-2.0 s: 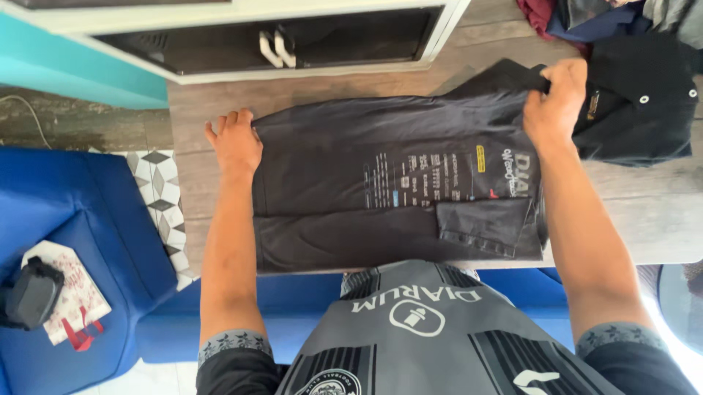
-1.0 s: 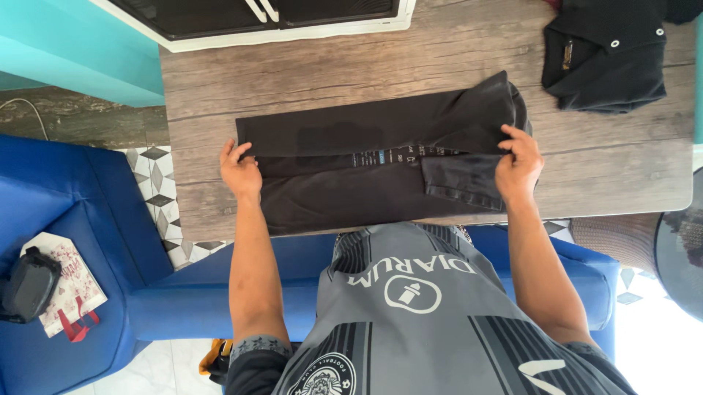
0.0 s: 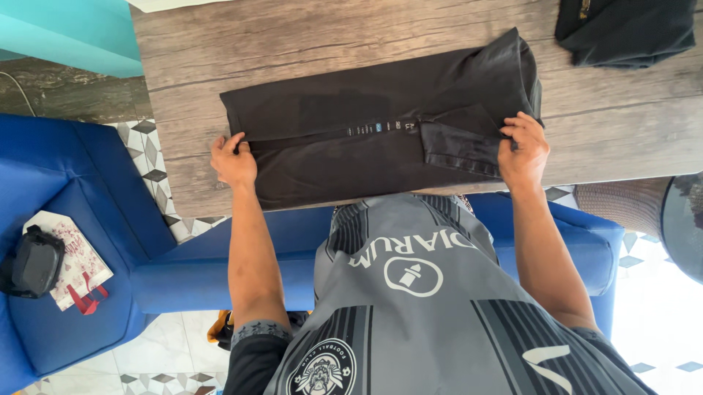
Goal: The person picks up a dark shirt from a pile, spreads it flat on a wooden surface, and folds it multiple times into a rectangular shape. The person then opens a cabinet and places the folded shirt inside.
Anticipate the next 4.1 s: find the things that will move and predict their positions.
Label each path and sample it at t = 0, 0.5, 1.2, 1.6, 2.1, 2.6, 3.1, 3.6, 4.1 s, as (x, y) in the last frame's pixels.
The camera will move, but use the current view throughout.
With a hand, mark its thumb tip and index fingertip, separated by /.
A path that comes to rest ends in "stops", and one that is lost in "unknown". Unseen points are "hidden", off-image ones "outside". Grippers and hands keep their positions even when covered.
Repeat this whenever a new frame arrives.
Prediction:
dark gray t-shirt: (382, 129) (382, 128) (384, 130) (379, 137) (378, 142) (381, 143) (379, 144) (381, 135) (382, 132)
left hand: (246, 147)/(246, 138) (244, 145)/(244, 136) (451, 190)/(466, 166) (397, 137)/(403, 125) (325, 142)/(320, 125) (357, 127)/(350, 102) (272, 126)/(252, 104) (379, 136)/(380, 111) (449, 156)/(458, 146)
right hand: (509, 139)/(504, 131) (510, 142)/(505, 132) (473, 163)/(482, 127) (530, 69)/(542, 63) (522, 74)/(542, 56) (425, 108)/(424, 89) (426, 112)/(439, 80) (477, 155)/(489, 144) (469, 167)/(469, 160)

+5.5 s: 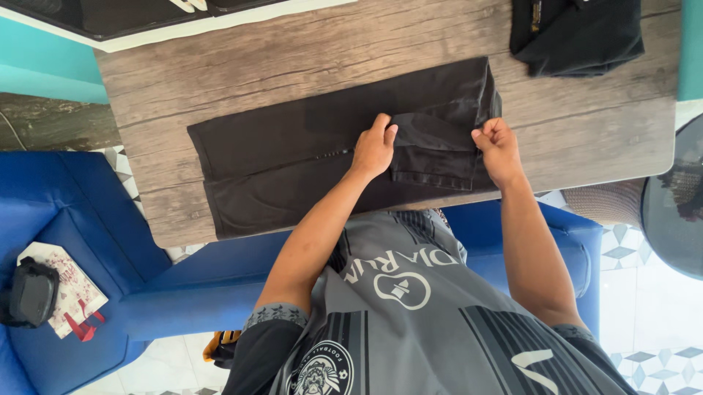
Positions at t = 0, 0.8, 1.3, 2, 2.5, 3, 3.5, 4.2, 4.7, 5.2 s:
left hand: (394, 126)/(389, 122) (388, 122)/(381, 109) (391, 124)/(393, 109) (396, 132)/(393, 102) (415, 150)/(408, 113) (335, 159)/(313, 134) (271, 205)/(244, 194) (251, 208)/(222, 198) (227, 192)/(210, 193) (229, 185)/(219, 185)
right hand: (473, 134)/(484, 138) (467, 103)/(465, 80) (469, 103)/(465, 80) (460, 108)/(461, 80) (428, 123)/(436, 91) (431, 138)/(439, 110) (430, 163)/(442, 135) (417, 154)/(429, 124) (319, 158)/(307, 135) (277, 174)/(267, 159)

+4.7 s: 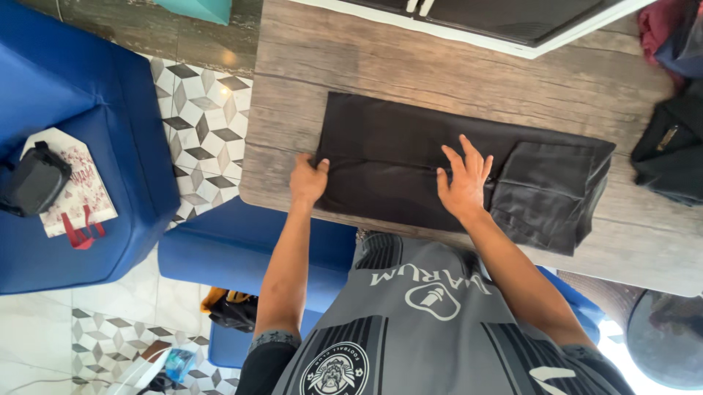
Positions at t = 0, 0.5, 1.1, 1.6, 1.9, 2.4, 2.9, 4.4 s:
dark gray t-shirt: (456, 176) (450, 172) (457, 178) (467, 172) (470, 171) (472, 173) (474, 172) (467, 175)
left hand: (322, 158)/(302, 150) (328, 152)/(313, 147) (346, 153)/(341, 129) (366, 189)/(369, 174) (355, 156)/(359, 147) (381, 99)/(388, 93) (393, 103)/(399, 101) (372, 176)/(372, 145)
right hand: (440, 171)/(444, 147) (393, 166)/(392, 149) (365, 147)/(359, 143) (370, 149)/(370, 138) (368, 165)/(382, 144) (365, 181)/(373, 172) (369, 183)/(378, 160) (388, 205)/(399, 182)

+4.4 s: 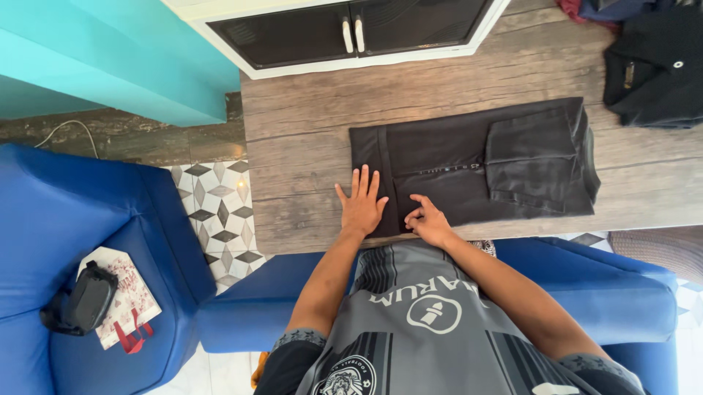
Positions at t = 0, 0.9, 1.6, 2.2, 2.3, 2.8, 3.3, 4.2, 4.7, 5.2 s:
dark gray t-shirt: (472, 167) (485, 179) (478, 158) (471, 154) (468, 152) (464, 152) (459, 142) (470, 144) stops
left hand: (386, 198)/(376, 172) (368, 207)/(349, 199) (370, 212)/(358, 205) (371, 223)/(362, 217) (371, 223)/(362, 219) (361, 222)/(353, 219) (366, 211)/(357, 207) (415, 208)/(417, 201) stops
right hand: (410, 220)/(412, 196) (518, 225)/(528, 208) (423, 171)/(420, 156) (355, 120)/(346, 120) (355, 120)/(345, 124) (353, 121)/(346, 119) (359, 97)/(350, 96) (407, 102)/(409, 92) (410, 104)/(414, 92) (410, 115)/(415, 98)

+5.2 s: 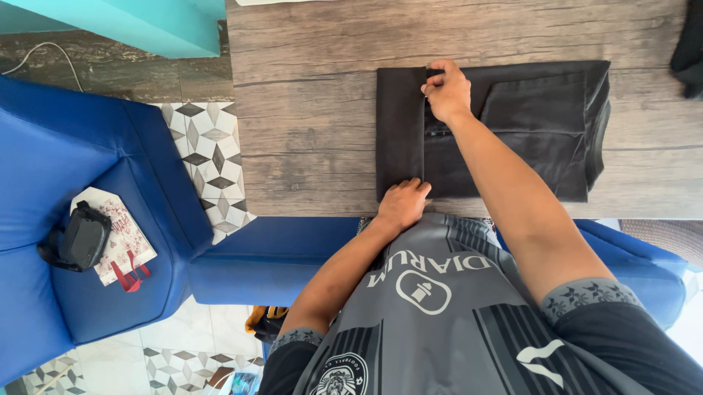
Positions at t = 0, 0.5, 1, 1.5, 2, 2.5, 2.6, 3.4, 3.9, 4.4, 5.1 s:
dark gray t-shirt: (491, 132) (489, 133) (488, 131) (485, 129) (482, 134) (502, 96) (508, 90) (516, 109) (489, 121) (454, 129) (458, 131)
left hand: (422, 201)/(425, 192) (422, 203)/(426, 194) (404, 184)/(409, 175) (396, 167)/(391, 136) (398, 129)/(399, 98) (420, 146)/(405, 113) (429, 157)/(413, 127) (407, 138)/(399, 127) (393, 177)/(385, 172) (382, 205)/(372, 202) (380, 216)/(384, 197)
right hand: (426, 89)/(433, 69) (416, 123)/(430, 99) (416, 147)/(415, 130) (403, 176)/(410, 139) (456, 172)/(485, 145) (490, 118)/(509, 94) (496, 110)/(514, 89) (497, 209)/(505, 209) (500, 218)/(502, 222) (498, 199)/(505, 197) (512, 232)/(508, 210)

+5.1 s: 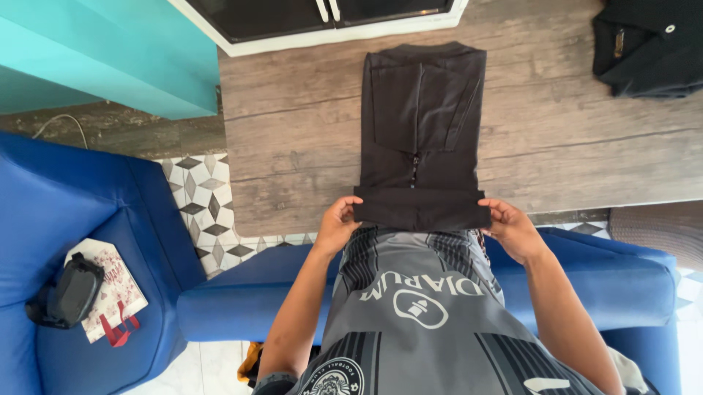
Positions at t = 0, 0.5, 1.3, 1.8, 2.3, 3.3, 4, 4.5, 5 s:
dark gray t-shirt: (421, 137) (420, 122) (417, 116) (417, 115) (419, 125) (418, 130) (419, 134) (417, 136) (400, 119)
left hand: (361, 222)/(362, 203) (355, 189)/(350, 178) (361, 145)/(353, 143) (361, 144)/(355, 142) (362, 147)/(354, 146) (358, 164)/(351, 159) (410, 202)/(404, 167) (393, 213)/(390, 165) (402, 197)/(385, 155)
right hand: (484, 224)/(478, 205) (479, 191)/(479, 185) (474, 150)/(476, 150) (474, 145)/(474, 152) (475, 157)/(478, 154) (476, 170)/(483, 167) (420, 197)/(426, 167) (420, 215)/(425, 169) (426, 195)/(417, 154)

